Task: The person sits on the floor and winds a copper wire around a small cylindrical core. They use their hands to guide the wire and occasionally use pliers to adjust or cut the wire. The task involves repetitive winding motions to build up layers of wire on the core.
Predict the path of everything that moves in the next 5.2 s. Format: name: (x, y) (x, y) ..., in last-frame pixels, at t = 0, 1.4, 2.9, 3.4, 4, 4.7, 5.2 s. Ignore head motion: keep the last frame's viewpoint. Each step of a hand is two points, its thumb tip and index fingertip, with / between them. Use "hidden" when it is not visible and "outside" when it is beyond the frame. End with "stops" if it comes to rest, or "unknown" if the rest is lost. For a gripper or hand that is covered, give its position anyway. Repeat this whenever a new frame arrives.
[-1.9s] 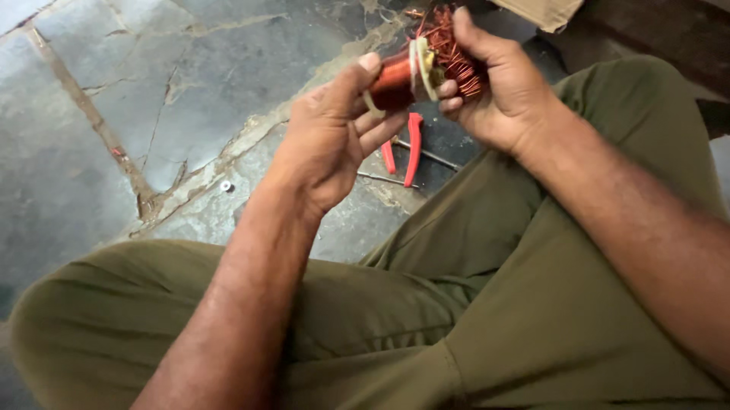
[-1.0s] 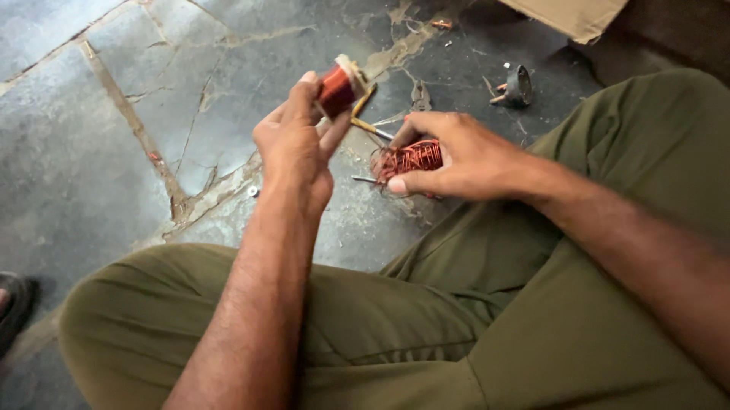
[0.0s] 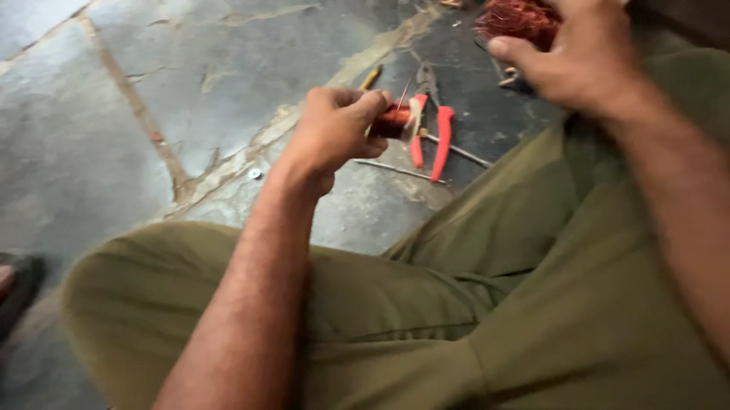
white spool wound with copper wire: (395, 120) (431, 151) (364, 113) (389, 106) (408, 85) (338, 78) (355, 94)
tangled copper wire bundle: (519, 23) (452, 53) (438, 87) (411, 62) (487, 19) (459, 50) (406, 158)
left hand: (387, 100)/(398, 115) (438, 144)/(415, 146) (347, 74)/(338, 109) (367, 72)/(368, 90) (383, 62)/(414, 91) (302, 52)/(335, 79) (331, 46)/(351, 88)
right hand: (494, 35)/(509, 14) outside/(423, 48) (440, 37)/(420, 79) (415, 81)/(402, 44) outside outside/(443, 38) (395, 86)/(377, 139)

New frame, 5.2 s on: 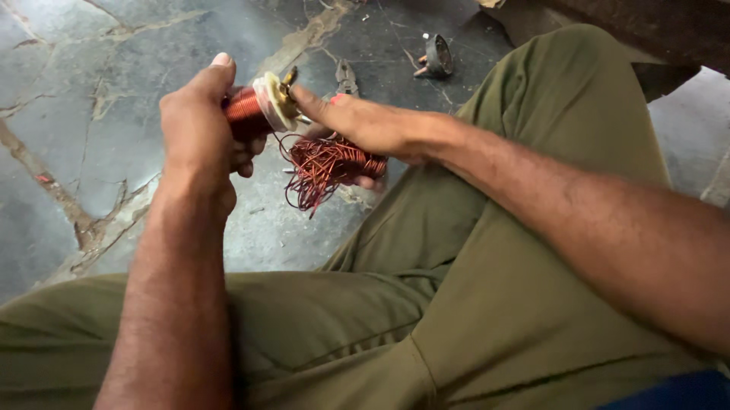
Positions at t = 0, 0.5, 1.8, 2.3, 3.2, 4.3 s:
white spool wound with copper wire: (255, 109) (256, 112) hidden (332, 185) stops
tangled copper wire bundle: (331, 166) (340, 128) (354, 74) (319, 93) (273, 87) (235, 94)
left hand: (224, 58)/(258, 100) (238, 59)/(261, 110) (375, 151)/(309, 100) (360, 145)/(287, 42) (251, 44)/(283, 90) (253, 62)/(261, 64)
right hand: (303, 94)/(297, 150) (317, 137)/(312, 109) (366, 0)/(331, 54) (358, 40)/(305, 89) (302, 107)/(292, 100) (300, 141)/(305, 128)

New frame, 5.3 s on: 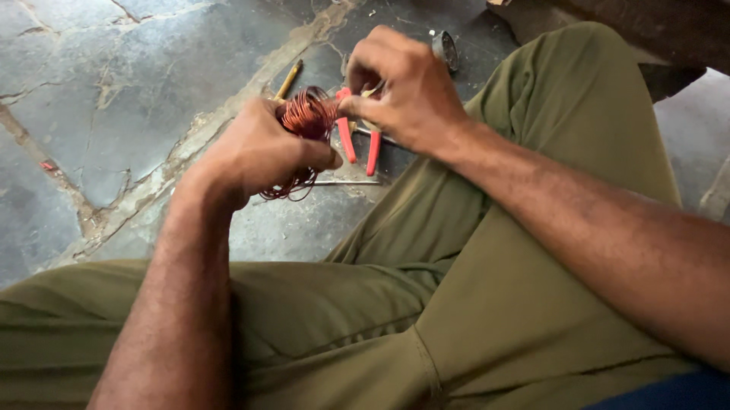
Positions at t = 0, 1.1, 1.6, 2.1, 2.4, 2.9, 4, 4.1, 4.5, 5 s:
white spool wound with copper wire: (367, 100) (370, 34) (368, 23) (348, 35) (320, 119) (333, 161) (372, 54) (372, 51) (368, 26) (363, 47)
tangled copper wire bundle: (302, 134) (312, 146) (317, 77) (208, 57) (194, 67) (246, 77) (342, 142) (336, 131) (310, 82) (329, 116)
left hand: (333, 158)/(324, 147) (362, 162)/(336, 162) (348, 102)/(336, 55) (162, 2)/(210, 21) (146, 10)/(174, 27) (275, 44)/(249, 61) (352, 103)/(350, 95) (347, 99)/(349, 80) (271, 40)/(324, 56) (295, 72)/(334, 110)
right hand: (337, 104)/(355, 79) (376, 10)/(382, 7) outside (366, 11)/(339, 25) (329, 92)/(312, 96) (332, 165)/(314, 151) outside/(352, 33) outside/(357, 35) outside/(361, 11) outside/(356, 12)

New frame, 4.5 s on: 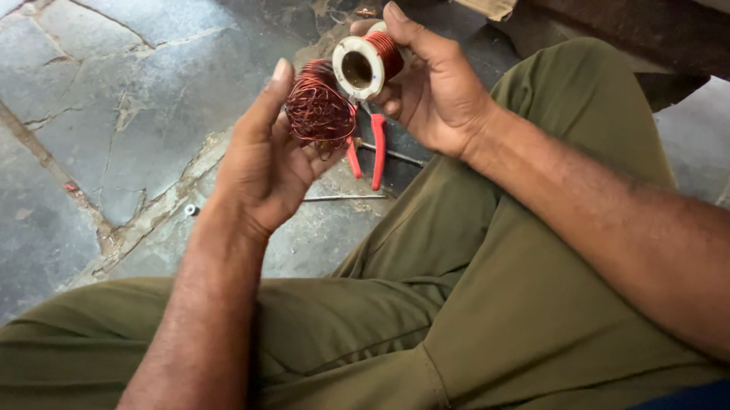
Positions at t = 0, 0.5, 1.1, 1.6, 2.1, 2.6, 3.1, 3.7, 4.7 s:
white spool wound with copper wire: (371, 60) (370, 74) (378, 56) (384, 55) (320, 116) (316, 133) (338, 81) (370, 52) (394, 35)
tangled copper wire bundle: (318, 106) (337, 136) (363, 130) (335, 127) (266, 95) (264, 93) (204, 89) (210, 93) (337, 128)
left hand: (281, 70)/(331, 80) (303, 96)/(341, 130) (345, 93)/(351, 84) (316, 94)/(322, 90) (192, 62)/(237, 81) (196, 74)/(233, 79) (154, 84)/(211, 77) (162, 83)/(218, 87) (302, 66)/(372, 101)
right hand: (401, 11)/(366, 38) (386, 27)/(361, 40) (400, 25)/(378, 44) (412, 21)/(391, 39) (328, 147)/(328, 91) (325, 143)/(324, 132) (359, 58)/(338, 93) (375, 50)/(375, 55) (421, 12)/(390, 32)

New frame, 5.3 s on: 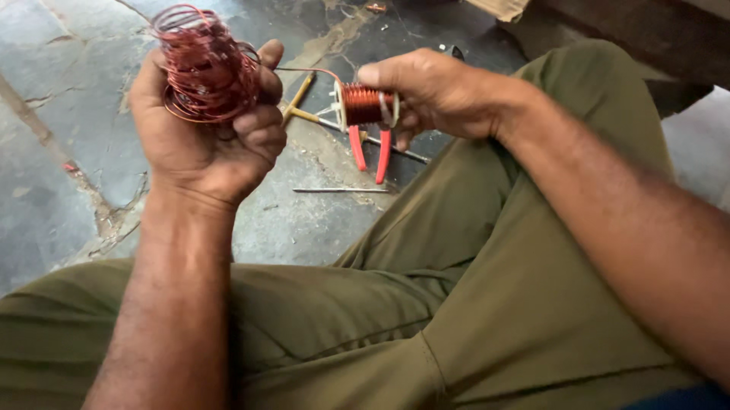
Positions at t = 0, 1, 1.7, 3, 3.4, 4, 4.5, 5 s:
white spool wound with copper wire: (365, 105) (340, 95) (320, 159) (362, 73) (389, 53) (355, 105) (300, 154) (365, 82)
tangled copper wire bundle: (209, 68) (231, 86) (223, 92) (363, 148) (338, 124) (252, 74) (217, 87) (348, 159)
left hand: (186, 49)/(257, 57) (192, 76)/(252, 52) (178, 83)/(213, 82) (362, 104)/(375, 134) (325, 69)/(346, 111) (206, 53)/(270, 54) (164, 73)/(201, 93) (340, 118)/(333, 126)
right hand: (370, 73)/(362, 103) (343, 92)/(332, 84) (342, 155)/(314, 131) (366, 45)/(377, 58) (395, 40)/(374, 75) (348, 73)/(360, 102) (303, 171)/(304, 131) (381, 39)/(356, 47)

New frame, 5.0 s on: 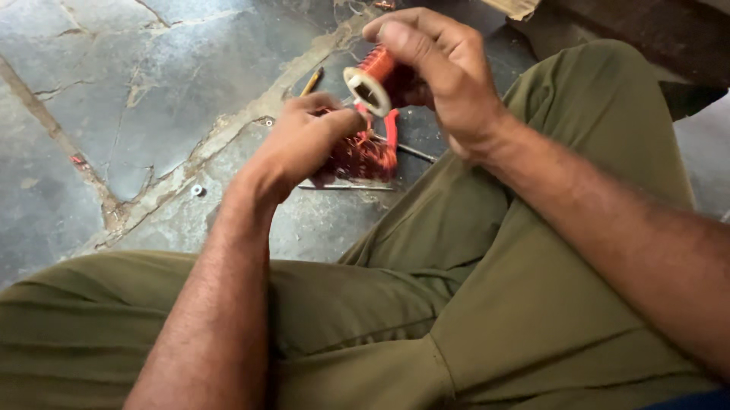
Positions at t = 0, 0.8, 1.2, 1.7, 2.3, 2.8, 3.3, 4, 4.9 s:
white spool wound with copper wire: (379, 77) (401, 46) (375, 75) (399, 55) (410, 30) (402, 54) (389, 42) (367, 138) (395, 53)
tangled copper wire bundle: (358, 155) (348, 87) (301, 88) (308, 85) (367, 118) (356, 69) (293, 68) (326, 96) (280, 81)
left hand: (352, 113)/(344, 121) (325, 64)/(327, 72) (289, 58)/(308, 71) (306, 59)/(319, 67) (397, 149)/(374, 93) (366, 91)/(348, 32) (248, 24)/(314, 34) (312, 46)/(330, 74) (256, 33)/(269, 45)
right hand: (397, 33)/(371, 41) (441, 11)/(398, 31) (395, 30)/(350, 58) (411, 32)/(403, 44) (444, 6)/(425, 18) (404, 15)/(383, 26) (410, 8)/(372, 39) (359, 133)/(359, 101) (414, 12)/(364, 43)

